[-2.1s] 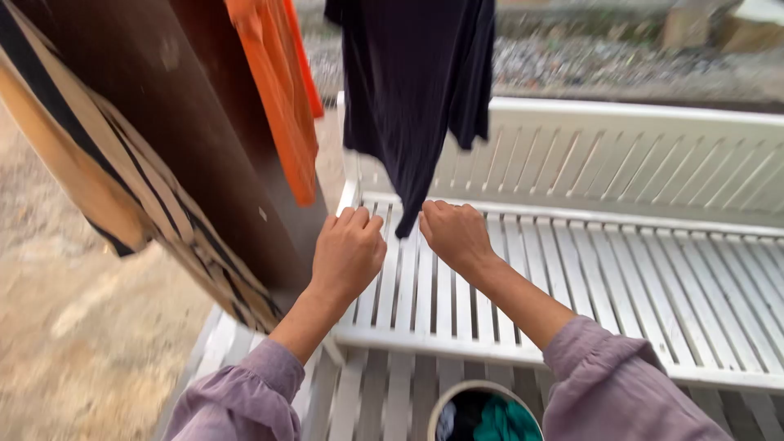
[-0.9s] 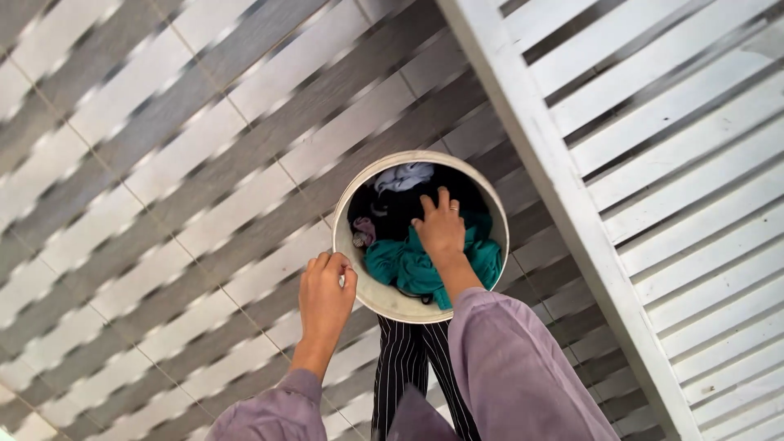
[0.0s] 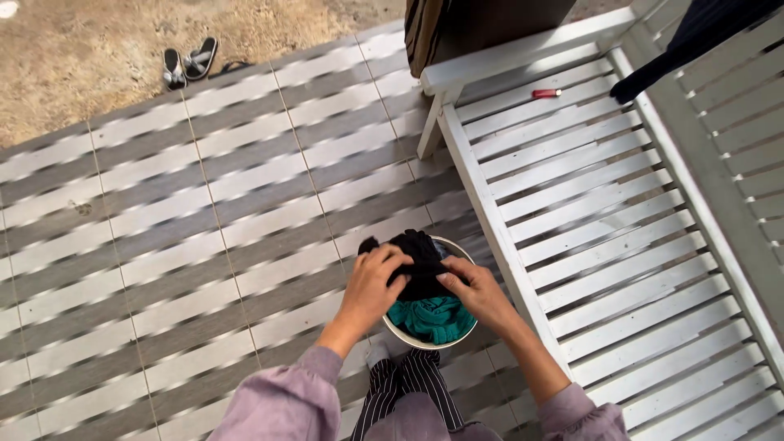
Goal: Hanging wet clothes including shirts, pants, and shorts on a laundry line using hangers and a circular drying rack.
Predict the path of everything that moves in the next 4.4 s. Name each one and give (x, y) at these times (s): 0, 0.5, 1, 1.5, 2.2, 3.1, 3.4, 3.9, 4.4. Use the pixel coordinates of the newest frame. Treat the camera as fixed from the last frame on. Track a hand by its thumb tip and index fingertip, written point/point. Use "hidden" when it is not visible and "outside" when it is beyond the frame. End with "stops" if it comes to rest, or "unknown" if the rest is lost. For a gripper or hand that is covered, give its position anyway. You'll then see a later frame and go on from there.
small black T-shirt: (414, 260) (373, 336) (317, 373) (339, 385) (298, 339) (283, 304) (305, 337) (305, 337) (263, 366)
left hand: (409, 280)/(407, 258) (385, 309)/(381, 283) (295, 297)/(305, 275) (310, 277)/(312, 275) (227, 269)/(257, 269) (284, 315)/(246, 283) (237, 300)/(244, 271) (287, 352)/(245, 339) (211, 299)/(215, 294)
right hand: (440, 279)/(434, 271) (442, 269)/(430, 237) (360, 282)/(339, 270) (338, 270)/(323, 230) (316, 275)/(327, 244) (270, 269)/(276, 247) (313, 297)/(285, 261) (288, 256)/(276, 261) (299, 316)/(280, 231)

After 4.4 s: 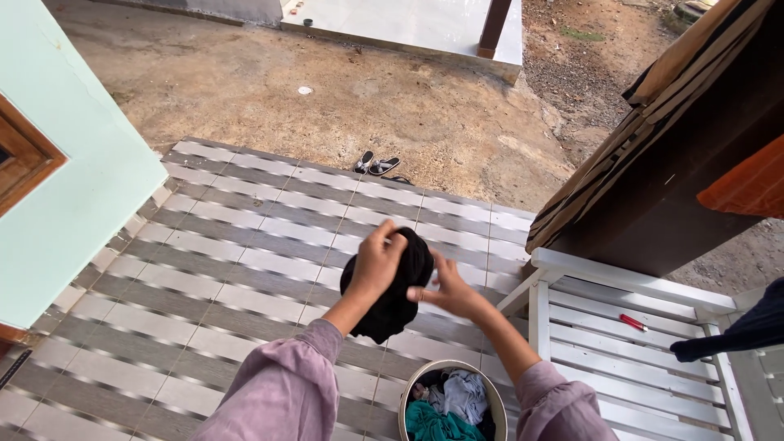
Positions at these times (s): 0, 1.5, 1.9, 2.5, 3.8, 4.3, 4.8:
small black T-shirt: (392, 288) (412, 292) (417, 315) (416, 279) (414, 274) (438, 295) (409, 281)
left hand: (403, 234)/(401, 237) (378, 269)/(402, 254) (383, 293)/(405, 291) (382, 253)/(394, 248) (391, 241)/(392, 234) (428, 255)/(427, 237) (360, 255)/(374, 240)
right hand: (409, 291)/(425, 245) (435, 328)/(420, 302) (435, 325)/(421, 273) (443, 340)/(432, 312) (461, 316)/(436, 283) (460, 256)/(443, 261) (463, 262)/(447, 237)

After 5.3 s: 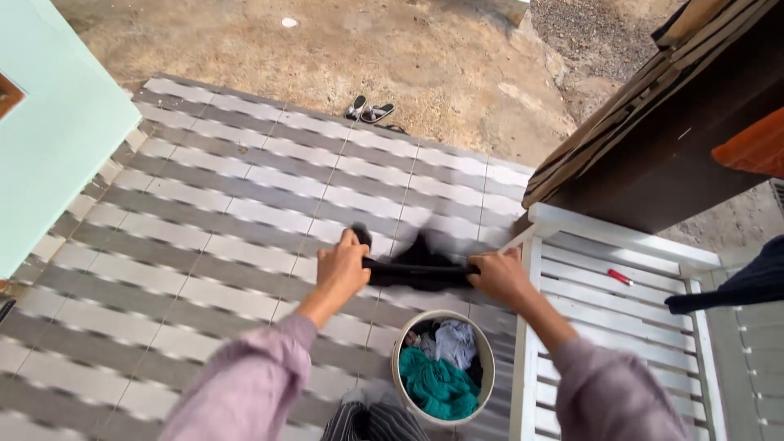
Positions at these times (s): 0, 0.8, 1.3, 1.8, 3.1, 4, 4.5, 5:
small black T-shirt: (419, 265) (447, 60) (433, 243) (401, 320) outside outside outside outside
left hand: (365, 276)/(370, 262) (360, 40)/(343, 15) (368, 152)/(372, 152) (337, 241)/(338, 234) outside outside outside outside
right hand: (469, 278)/(470, 266) (525, 178)/(509, 165) (515, 179)/(507, 164) (479, 260)/(465, 255) outside outside outside outside

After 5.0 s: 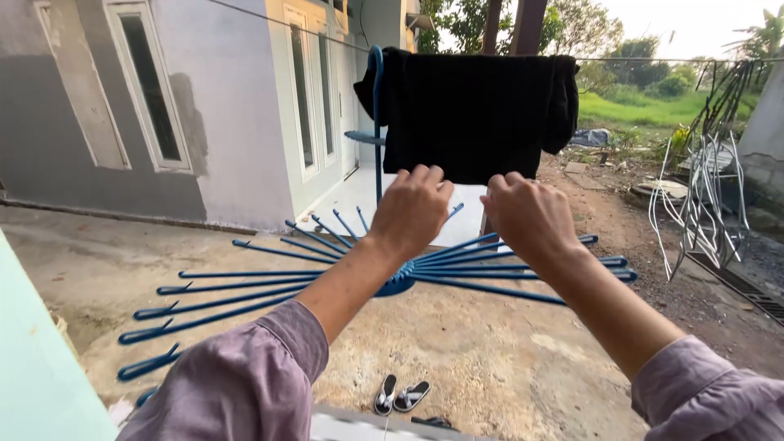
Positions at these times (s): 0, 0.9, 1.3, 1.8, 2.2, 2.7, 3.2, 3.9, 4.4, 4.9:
left hand: (442, 201)/(440, 196) outside outside outside outside outside outside outside outside outside
right hand: (482, 200)/(501, 196) outside unknown

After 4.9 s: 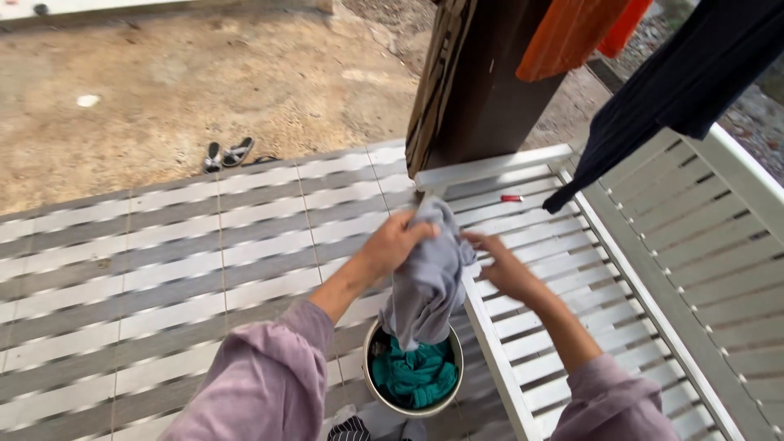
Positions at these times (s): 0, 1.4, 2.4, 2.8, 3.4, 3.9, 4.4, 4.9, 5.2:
light grey leggings: (426, 276) (401, 225) (473, 184) (516, 118) (726, 104) outside outside outside outside
left hand: (434, 230)/(439, 231) (288, 66)/(307, 74) (356, 82)/(377, 82) outside/(503, 1) outside outside outside outside outside
right hand: (475, 274)/(464, 236) (496, 201)/(497, 179) (689, 57)/(682, 47) (686, 65)/(717, 52) outside unknown

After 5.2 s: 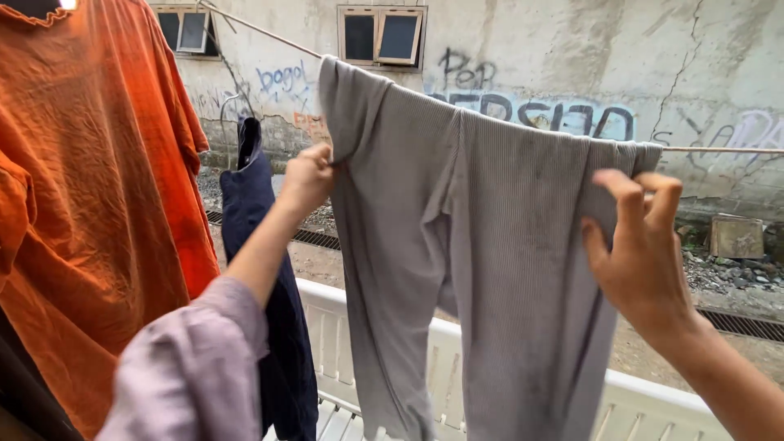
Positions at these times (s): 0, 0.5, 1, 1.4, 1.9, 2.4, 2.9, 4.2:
light grey leggings: (466, 227) (482, 184) (445, 223) (444, 204) stops
left hand: (326, 166)/(337, 160) (239, 33)/(233, 38) (217, 98)/(214, 97) (311, 230)/(307, 229) outside outside outside outside
right hand: (585, 216)/(604, 174) outside (600, 224)/(615, 193) (472, 274)/(487, 266) outside outside outside outside

